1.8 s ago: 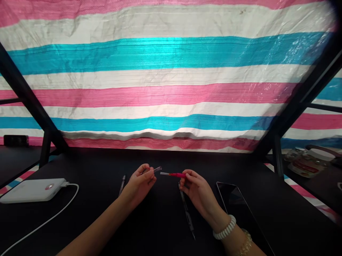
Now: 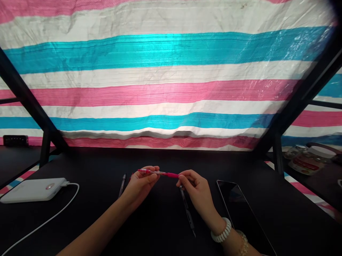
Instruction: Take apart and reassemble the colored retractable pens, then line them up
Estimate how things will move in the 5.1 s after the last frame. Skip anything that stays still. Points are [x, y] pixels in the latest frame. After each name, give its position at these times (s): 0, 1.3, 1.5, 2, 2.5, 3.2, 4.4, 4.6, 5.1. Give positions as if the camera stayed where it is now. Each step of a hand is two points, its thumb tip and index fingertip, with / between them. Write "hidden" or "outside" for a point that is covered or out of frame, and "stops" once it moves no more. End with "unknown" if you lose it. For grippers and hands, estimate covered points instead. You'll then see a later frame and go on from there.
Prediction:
left hand: [157, 175]/[153, 169] [157, 172]/[159, 169] [158, 173]/[160, 171] [157, 171]/[159, 170] [160, 174]/[162, 174] [157, 172]/[161, 171] stops
right hand: [178, 173]/[179, 179] [179, 175]/[178, 176] [179, 176]/[178, 184] [177, 176]/[177, 172] [178, 177]/[177, 180] [180, 176]/[178, 183] [180, 177]/[179, 187] [178, 178]/[179, 192] [175, 180]/[175, 181]

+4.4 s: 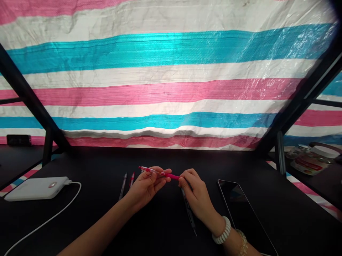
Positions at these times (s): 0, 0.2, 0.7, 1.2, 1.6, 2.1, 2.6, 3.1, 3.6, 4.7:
pink retractable pen: [162, 174] [162, 174] [162, 174] [162, 174] [162, 175] [161, 177] [161, 177] [160, 180] [160, 178] [158, 185]
left hand: [158, 171]/[162, 171] [158, 172]/[160, 170] [158, 172]/[161, 169] [160, 172]/[160, 169] [160, 172]/[159, 171] [161, 175]/[160, 173] [161, 174]/[161, 172] [161, 177]/[161, 176] [160, 174]/[160, 169] [160, 173]/[154, 157]
right hand: [181, 176]/[180, 186] [179, 177]/[180, 191] [176, 180]/[176, 181] [178, 179]/[177, 179] [177, 180]/[176, 184] [176, 181]/[183, 197] [176, 182]/[177, 190] [174, 185]/[181, 199] [172, 187]/[176, 203] [176, 179]/[175, 195]

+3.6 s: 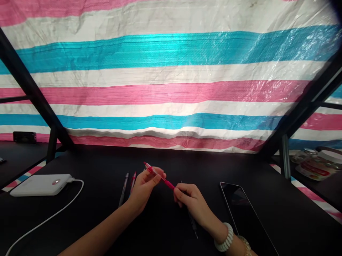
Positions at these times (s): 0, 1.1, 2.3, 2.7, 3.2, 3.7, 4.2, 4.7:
pink retractable pen: [162, 178] [161, 186] [162, 192] [150, 178] [152, 181] [147, 186] [152, 175] [152, 175]
black retractable pen with gray grip: [192, 219] [192, 219] [192, 219] [192, 219] [192, 219] [192, 219] [192, 213] [177, 189]
left hand: [162, 174]/[162, 170] [162, 174]/[156, 157] [165, 180]/[162, 161] [153, 167]/[149, 152] [156, 168]/[154, 154] [151, 180]/[158, 165] [178, 214]/[196, 202] [167, 192]/[178, 191]
right hand: [173, 188]/[178, 204] [178, 180]/[176, 196] [177, 181]/[176, 197] [179, 180]/[177, 195] [180, 178]/[178, 192] [184, 174]/[182, 188] [197, 169]/[192, 180] [179, 179]/[177, 186]

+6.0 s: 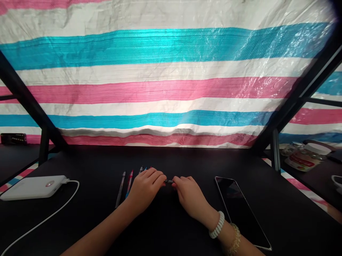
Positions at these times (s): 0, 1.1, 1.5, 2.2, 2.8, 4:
black retractable pen with gray grip: [168, 181] [167, 180] [172, 183] [169, 185] [166, 198] [167, 182]
left hand: [164, 180]/[166, 179] [159, 178]/[163, 181] [168, 183]/[171, 180] [162, 183]/[167, 189] [165, 183]/[163, 195] [159, 184]/[160, 182]
right hand: [176, 182]/[175, 190] [172, 181]/[171, 184] [178, 168]/[188, 186] [178, 173]/[186, 188] [174, 179]/[183, 190] [182, 171]/[183, 182]

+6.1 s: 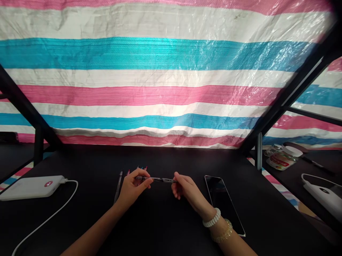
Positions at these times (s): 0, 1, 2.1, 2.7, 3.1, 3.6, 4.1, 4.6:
black retractable pen with gray grip: [158, 179] [157, 179] [169, 174] [171, 169] [171, 170] [160, 173] [160, 174] [160, 178]
left hand: [153, 178]/[149, 178] [149, 175]/[148, 174] [145, 173]/[143, 171] [147, 175]/[147, 172] [144, 173]/[146, 172] [145, 173]/[146, 174] [145, 173]/[146, 173] [150, 180]/[150, 179]
right hand: [173, 173]/[174, 185] [171, 183]/[170, 183] [177, 177]/[175, 176] [175, 180]/[175, 176] [175, 181]/[176, 177] [177, 177]/[176, 174] [180, 174]/[180, 172] [172, 179]/[177, 175]

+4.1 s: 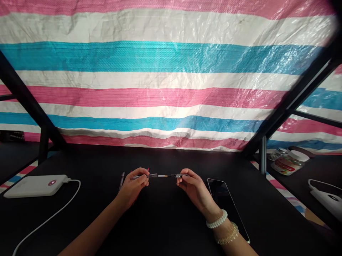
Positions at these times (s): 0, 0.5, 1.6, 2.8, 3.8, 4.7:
black retractable pen with gray grip: [162, 176] [163, 180] [164, 176] [164, 182] stops
left hand: [147, 175]/[148, 175] [152, 182]/[152, 180] [151, 180]/[153, 176] [156, 186]/[157, 183] [157, 187]/[159, 186] [155, 184]/[157, 183]
right hand: [183, 176]/[183, 174] [175, 181]/[180, 177] [182, 176]/[183, 174] [177, 180]/[173, 178] [177, 181]/[173, 178] [177, 182]/[175, 181]

